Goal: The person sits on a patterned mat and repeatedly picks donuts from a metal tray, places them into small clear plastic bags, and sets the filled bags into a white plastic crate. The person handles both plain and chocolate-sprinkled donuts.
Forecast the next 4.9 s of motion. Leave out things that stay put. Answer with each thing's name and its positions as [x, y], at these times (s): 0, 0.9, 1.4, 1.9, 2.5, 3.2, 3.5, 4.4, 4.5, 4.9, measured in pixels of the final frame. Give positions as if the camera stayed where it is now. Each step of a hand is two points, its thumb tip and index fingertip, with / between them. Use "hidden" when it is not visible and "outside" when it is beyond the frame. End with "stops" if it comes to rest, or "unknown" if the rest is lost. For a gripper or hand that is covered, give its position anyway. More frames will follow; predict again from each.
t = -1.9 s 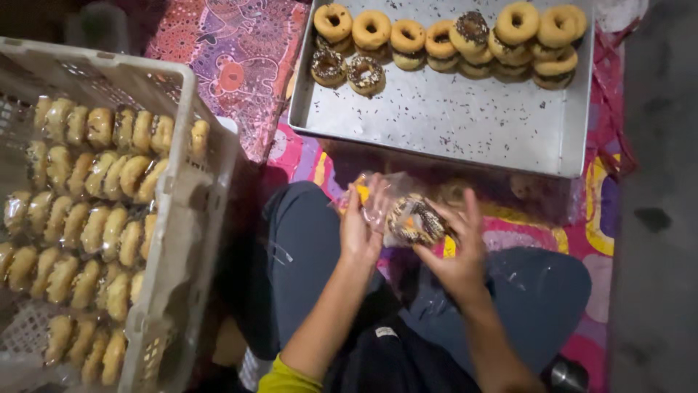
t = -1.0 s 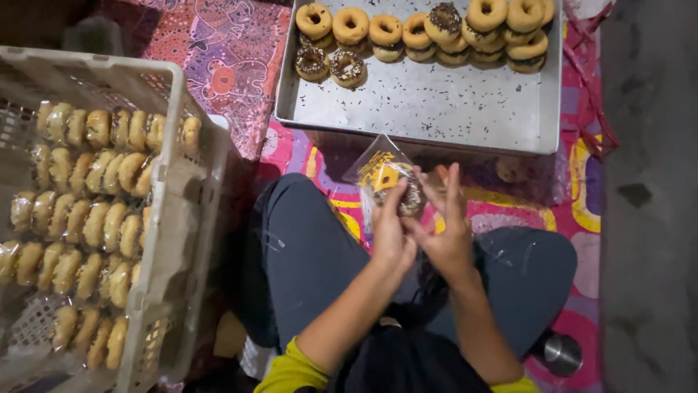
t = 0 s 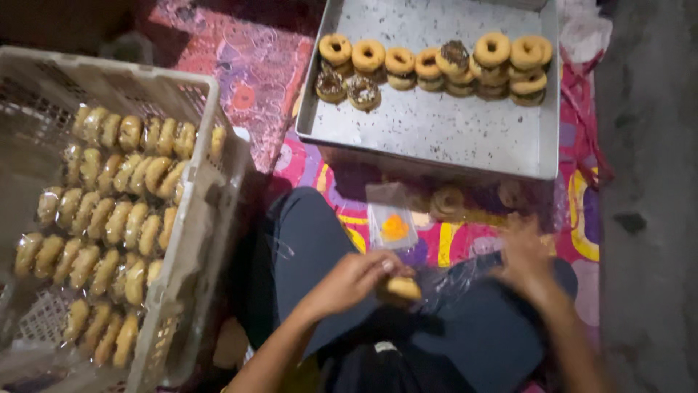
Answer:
chocolate-sprinkled donut: [400, 289] [352, 273] [316, 250] [381, 242] [428, 201] [18, 284] [55, 262] [34, 276] [46, 276] [28, 274]
small clear plastic bag: [399, 284] [349, 265] [316, 254] [381, 244] [429, 202] [18, 284] [55, 262] [34, 276] [46, 276] [28, 274]
donut in clear wrapper: [448, 202] [448, 202] [448, 202] [448, 202] [439, 211] hidden hidden outside stops
left hand: [399, 272]/[410, 271] [321, 250]/[327, 245] [302, 261]/[302, 259] [368, 247]/[364, 239] [445, 201]/[406, 186] [50, 277]/outside [76, 256]/outside [99, 286]/[52, 255] [85, 281]/[46, 252] [62, 282]/[22, 254]
right hand: [486, 266]/[493, 228] [352, 244]/[345, 242] [338, 251]/[337, 246] [393, 241]/[391, 227] [452, 206]/[447, 199] [452, 165]/[444, 164] [449, 171]/[445, 169] [442, 184]/[439, 182] stops

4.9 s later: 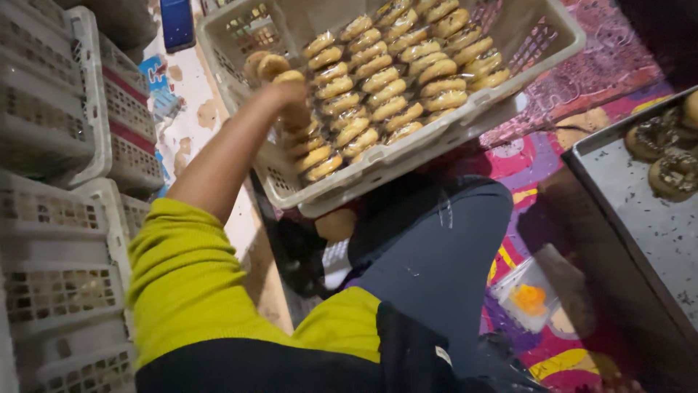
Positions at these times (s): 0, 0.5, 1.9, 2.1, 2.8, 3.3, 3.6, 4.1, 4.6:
chocolate-sprinkled donut: [289, 82] [289, 81] [286, 103] stops
small clear plastic bag: [289, 82] [289, 81] [286, 103] stops
donut in clear wrapper: [274, 68] [278, 69] [278, 93] stops
left hand: [298, 107]/[300, 67] [301, 89]/[250, 33] [298, 155]/[308, 115] [303, 150]/[299, 131] [299, 152]/[298, 142] [313, 156]/[316, 138] [316, 178]/[319, 161] [321, 168]/[316, 156] [315, 167]/[309, 162]
right hand: [614, 353]/[608, 345] [611, 354]/[605, 346] [611, 367]/[606, 358] [609, 366]/[605, 358] [626, 371]/[605, 360] [629, 381]/[610, 367] [629, 383]/[621, 371] [627, 389]/[621, 380] [621, 392]/[618, 382]

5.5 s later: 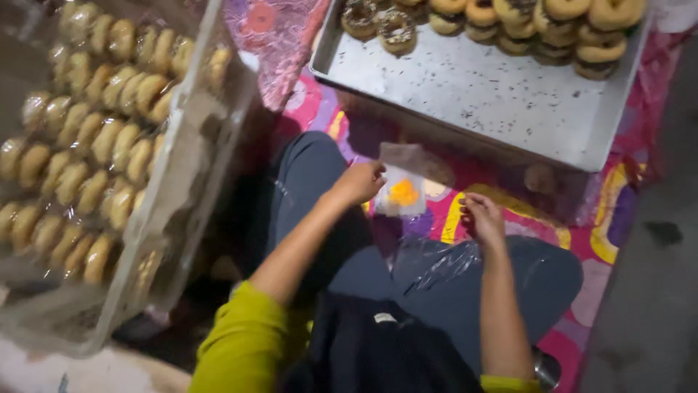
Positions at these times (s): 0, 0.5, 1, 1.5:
small clear plastic bag: [401, 180] [411, 187] [409, 196] [333, 149]
left hand: [379, 180]/[379, 169] [393, 190]/[388, 165] [400, 186]/[395, 153] [320, 127]/[341, 122]
right hand: [466, 199]/[464, 195] [428, 197]/[437, 185] [393, 183]/[398, 185] [416, 78]/[438, 56]

